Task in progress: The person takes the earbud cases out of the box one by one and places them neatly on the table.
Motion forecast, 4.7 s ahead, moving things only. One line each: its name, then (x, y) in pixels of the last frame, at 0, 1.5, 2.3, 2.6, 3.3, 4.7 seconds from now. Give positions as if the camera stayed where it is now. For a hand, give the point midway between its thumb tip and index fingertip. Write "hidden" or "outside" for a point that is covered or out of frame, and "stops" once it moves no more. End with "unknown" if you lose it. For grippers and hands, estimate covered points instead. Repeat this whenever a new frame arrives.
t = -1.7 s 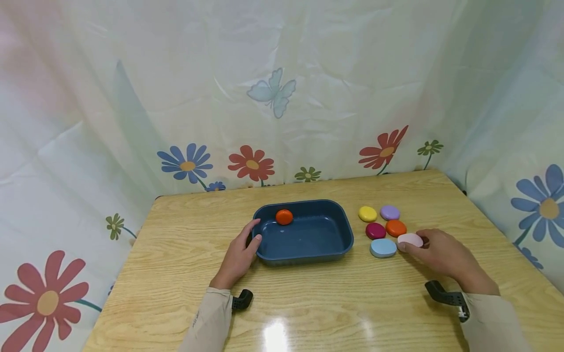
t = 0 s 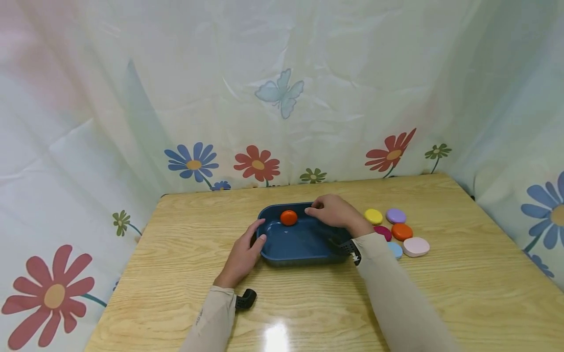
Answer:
orange earbud case: (288, 217) (286, 220) (289, 215) (289, 214) (299, 204) (323, 210)
right hand: (321, 210) (302, 220) (301, 225) (300, 222) (308, 207) (333, 211)

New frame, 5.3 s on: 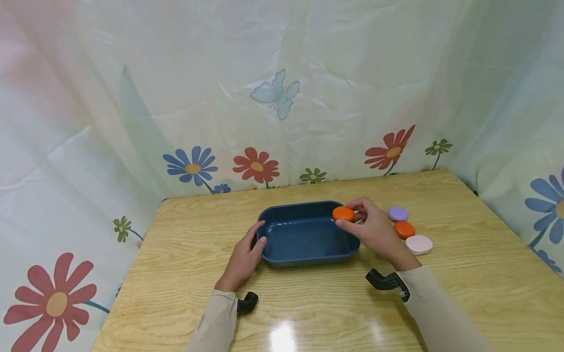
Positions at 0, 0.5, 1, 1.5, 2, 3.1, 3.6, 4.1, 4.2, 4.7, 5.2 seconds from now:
orange earbud case: (343, 213) (365, 212) (387, 207) (413, 210) (421, 215) stops
right hand: (354, 214) (377, 212) (399, 208) (424, 210) (433, 216) (433, 213) (431, 214) (433, 213) stops

